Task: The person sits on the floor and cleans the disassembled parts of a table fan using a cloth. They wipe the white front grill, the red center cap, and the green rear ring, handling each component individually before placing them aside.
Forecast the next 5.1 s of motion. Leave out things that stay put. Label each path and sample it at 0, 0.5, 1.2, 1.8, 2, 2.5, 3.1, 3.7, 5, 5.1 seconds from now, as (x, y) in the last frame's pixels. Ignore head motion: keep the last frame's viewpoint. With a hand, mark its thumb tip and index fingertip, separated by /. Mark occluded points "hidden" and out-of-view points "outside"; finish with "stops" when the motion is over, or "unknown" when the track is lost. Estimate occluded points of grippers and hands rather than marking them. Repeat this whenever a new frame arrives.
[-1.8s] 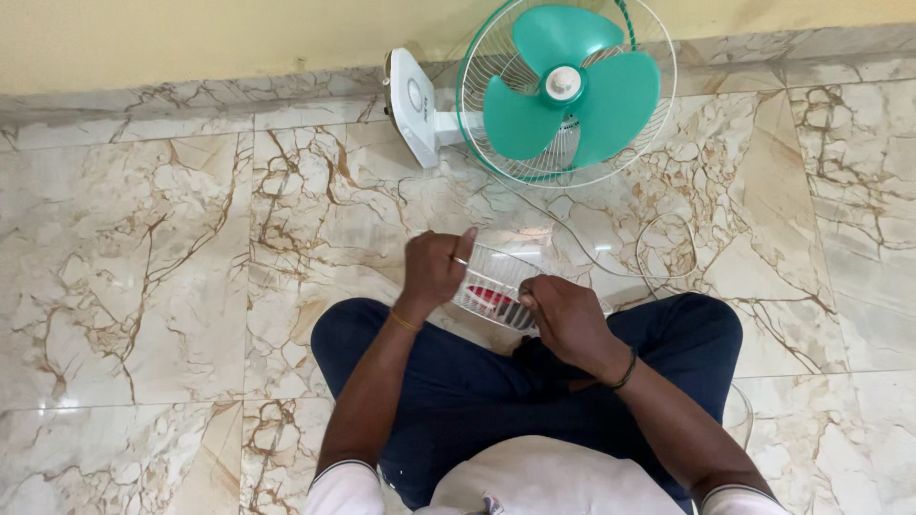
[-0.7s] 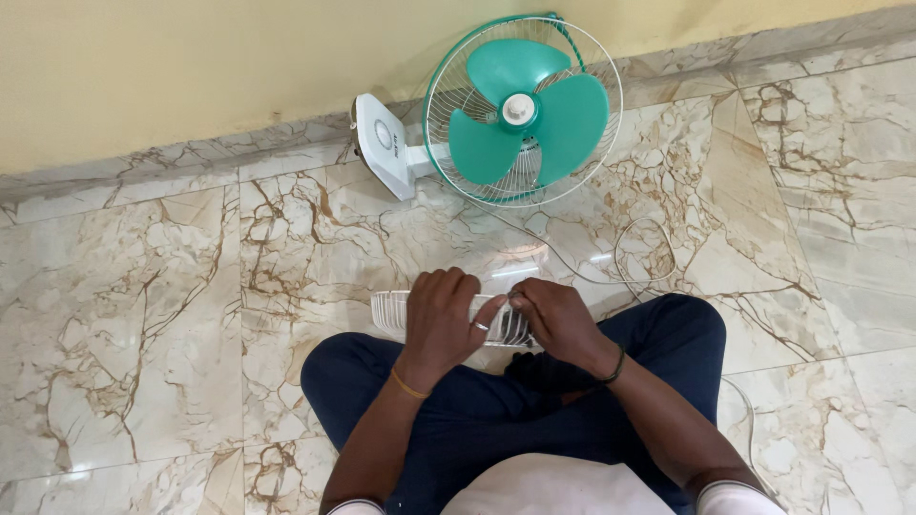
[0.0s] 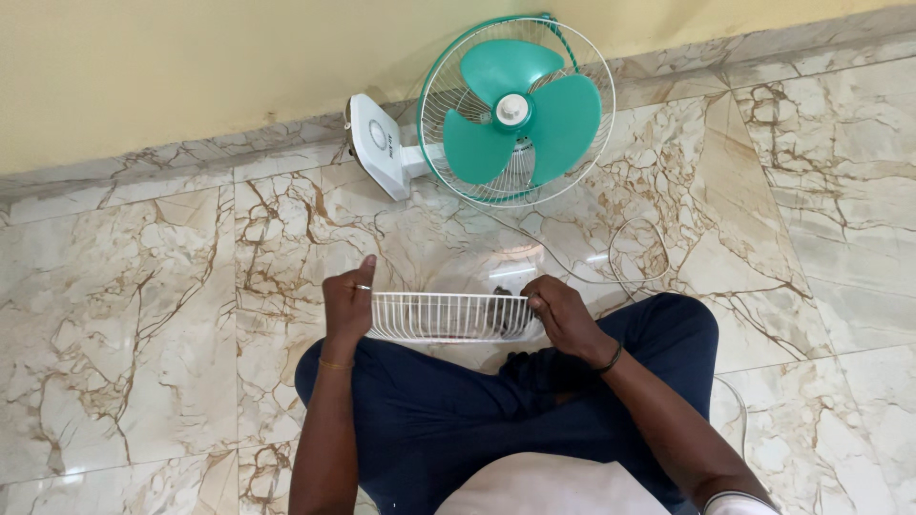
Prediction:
white fan grill with red cap: (455, 316) (462, 322) (481, 318) (450, 315) (442, 312) (470, 326) (458, 312) (462, 307) (492, 296) (496, 296)
grey cleaning cloth: (510, 312) (515, 326) (525, 311) (520, 310) (517, 309) (509, 309) (535, 349) (491, 331) (522, 350) (542, 348)
left hand: (374, 259)/(364, 296) (394, 270)/(388, 305) (393, 255)/(400, 285) (426, 252)/(404, 274) (366, 233)/(364, 264) (412, 243)/(405, 272) (376, 229)/(395, 246) (492, 304)/(462, 274) (417, 286)/(427, 282) (424, 288)/(435, 278)
right hand: (529, 296)/(527, 299) (532, 311)/(537, 312) (521, 274)/(526, 281) (527, 279)/(528, 286) (542, 309)/(536, 324) (513, 270)/(519, 285) (556, 319)/(543, 332) (489, 300)/(493, 303) (528, 357)/(538, 349) (547, 335)/(553, 335)

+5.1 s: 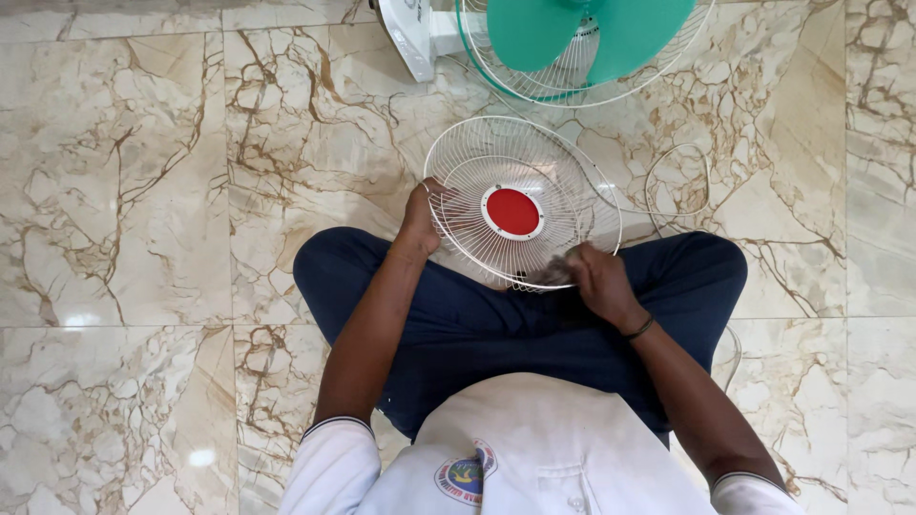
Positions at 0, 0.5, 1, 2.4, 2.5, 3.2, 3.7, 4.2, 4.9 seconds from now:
white fan grill with red cap: (521, 205) (530, 201) (533, 207) (547, 211) (552, 219) (556, 214) (558, 209) stops
grey cleaning cloth: (561, 269) (550, 187) (497, 210) (572, 167) (531, 181) (537, 175) (513, 180) (469, 224) (470, 185)
left hand: (441, 184)/(453, 175) (455, 178)/(458, 168) (455, 175)/(464, 175) (475, 160)/(484, 135) (479, 164)/(487, 139) (478, 162)/(489, 131) (479, 160)/(489, 130) (479, 153)/(488, 130) (476, 153)/(488, 129)
right hand: (570, 256)/(575, 256) (584, 157)/(570, 171) (488, 255)/(474, 227) (504, 193)/(525, 149) (476, 233)/(482, 186) (510, 211)/(517, 183) (527, 211)/(509, 185) (486, 248)/(461, 226) (489, 220)/(458, 196)

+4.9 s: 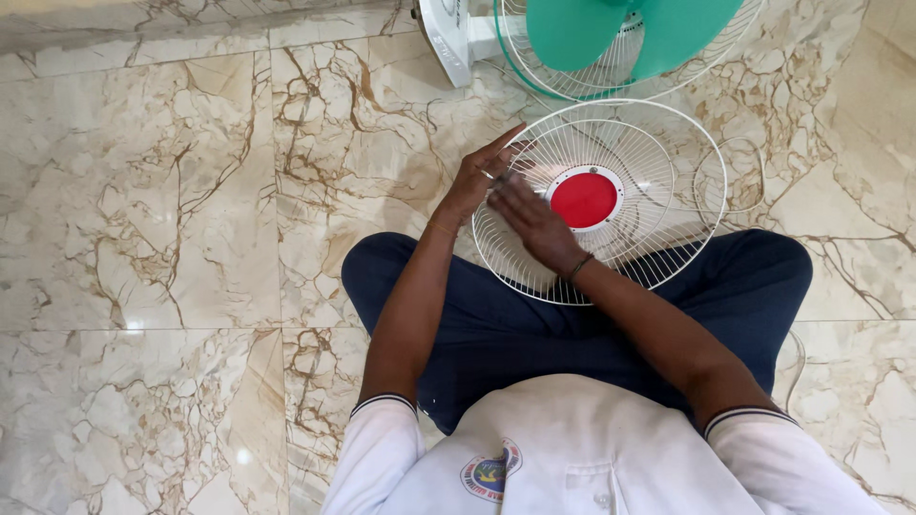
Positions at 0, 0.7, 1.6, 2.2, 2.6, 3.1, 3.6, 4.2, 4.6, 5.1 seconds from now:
grey cleaning cloth: (504, 185) (577, 135) (593, 146) (548, 254) (594, 136) (548, 257) (604, 147) (602, 197) (544, 160) (597, 134)
left hand: (511, 152)/(522, 128) (506, 150)/(520, 125) (506, 156)/(516, 131) (508, 158)/(519, 130) (515, 162)/(522, 131) (512, 162)/(519, 132) (511, 158)/(518, 127) (511, 161)/(518, 131) (509, 162)/(517, 132) (494, 143)/(517, 128)
right hand: (524, 219)/(492, 195) (604, 151)/(591, 127) (602, 162)/(601, 139) (559, 270)/(548, 256) (591, 150)/(595, 137) (552, 280)/(545, 268) (608, 170)/(602, 150) (615, 219)/(611, 216) (544, 198)/(541, 191) (604, 149)/(624, 112)

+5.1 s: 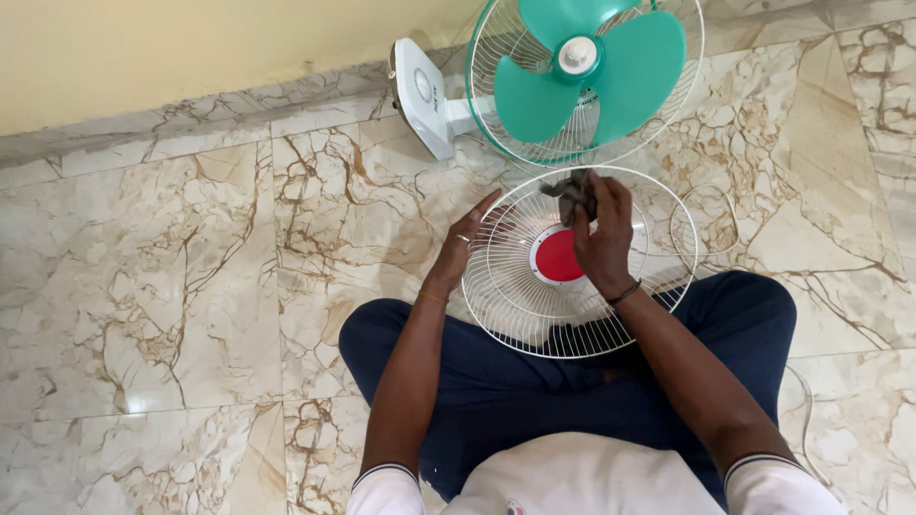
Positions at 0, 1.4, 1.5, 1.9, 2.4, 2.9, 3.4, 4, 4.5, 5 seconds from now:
white fan grill with red cap: (575, 259) (583, 255) (580, 257) (584, 259) (581, 264) (571, 268) (570, 263) (600, 253) (592, 247) (590, 250)
grey cleaning cloth: (572, 195) hidden hidden (513, 184) (538, 178) (631, 173) (678, 204) (673, 184) (669, 164) (702, 216)
left hand: (478, 209)/(500, 193) (491, 225)/(501, 207) (492, 226)/(502, 206) (506, 222)/(513, 193) (509, 231)/(515, 197) (498, 236)/(502, 201) (493, 224)/(490, 209) (529, 202)/(509, 181) (552, 180)/(548, 176) (546, 180)/(540, 178)
right hand: (581, 207)/(594, 174) (510, 217)/(482, 194) (510, 208)/(489, 192) (538, 195)/(527, 178) (559, 191)/(556, 170) (634, 187)/(645, 173) (674, 222)/(687, 206) (587, 189)/(567, 174) (665, 179)/(674, 160) (701, 223)/(716, 205)

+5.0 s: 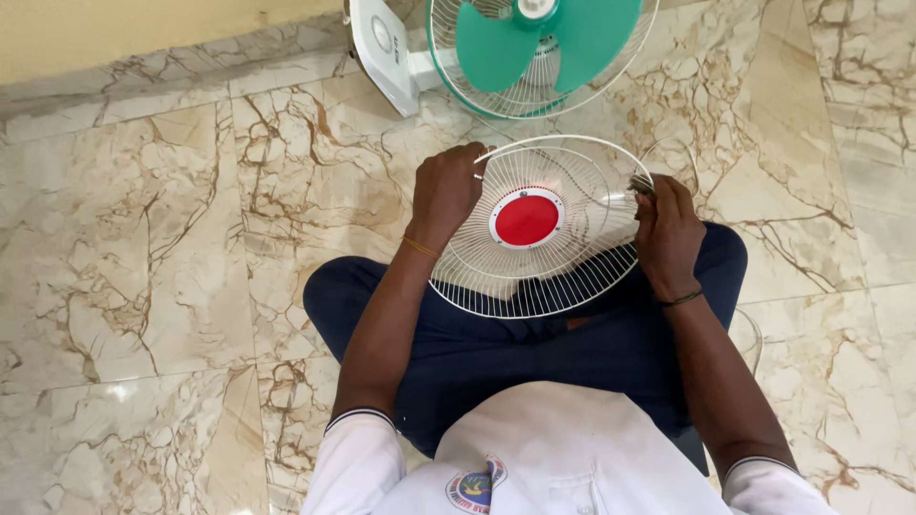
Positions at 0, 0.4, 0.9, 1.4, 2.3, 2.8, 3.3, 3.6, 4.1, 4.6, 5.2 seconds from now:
grey cleaning cloth: (641, 189) (491, 136) (650, 187) (506, 130) (685, 145) (525, 122) (610, 140) (550, 112) (619, 170) (559, 147) (571, 138)
left hand: (489, 155)/(483, 154) (482, 163)/(481, 161) (481, 162)/(482, 155) (486, 167)/(486, 163) (467, 173)/(471, 169) (475, 171)/(477, 168) (473, 173)/(475, 166) (490, 170)/(491, 165) (457, 183)/(456, 180) (498, 191)/(492, 181) (493, 194)/(492, 173)
right hand: (640, 195)/(653, 178) (515, 159)/(496, 127) (644, 209)/(655, 191) (525, 169)/(502, 142) (694, 159)/(712, 143) (513, 171)/(489, 141) (613, 162)/(622, 142) (523, 180)/(504, 154) (628, 185)/(641, 165) (553, 197)/(534, 173) (567, 199)/(546, 182)

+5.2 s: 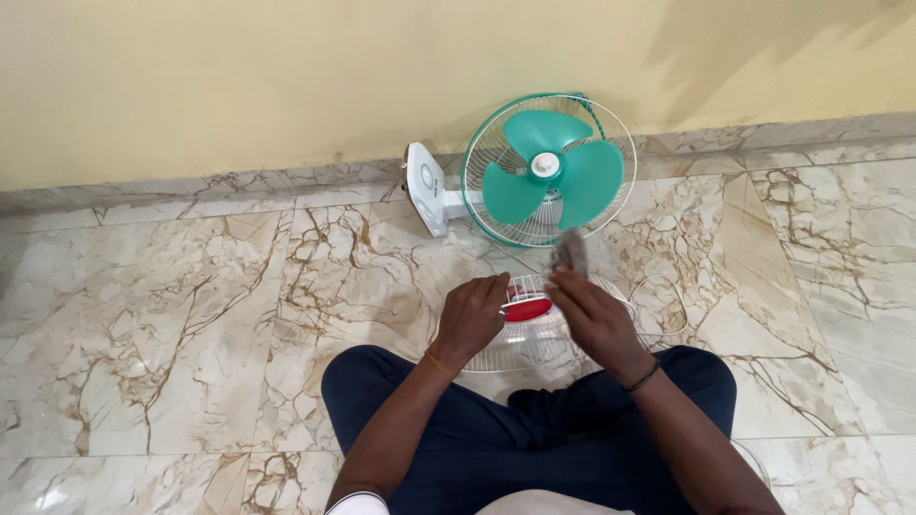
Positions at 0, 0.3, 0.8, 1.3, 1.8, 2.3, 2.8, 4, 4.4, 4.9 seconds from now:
white fan grill with red cap: (532, 320) (524, 310) (532, 308) (521, 301) (532, 295) (527, 303) (532, 309) (514, 309) (523, 321) (527, 314)
grey cleaning cloth: (571, 253) (563, 256) (588, 276) (582, 269) (584, 271) (567, 293) (554, 274) (569, 291) (560, 284) (538, 278)
left hand: (504, 293)/(505, 276) (481, 291)/(488, 268) (490, 294)/(493, 270) (484, 290)/(486, 271) (489, 294)/(488, 274) (496, 300)/(492, 282) (504, 296)/(510, 272) (490, 307)/(484, 287) (481, 313)/(486, 289) (498, 302)/(494, 278)
right hand: (567, 302)/(550, 285) (582, 289)/(576, 273) (557, 302)/(561, 281) (593, 290)/(591, 269) (603, 284)/(590, 270) (572, 289)/(567, 277) (562, 291)/(557, 273) (584, 306)/(583, 287) (574, 302)/(565, 288) (548, 303)/(541, 283)

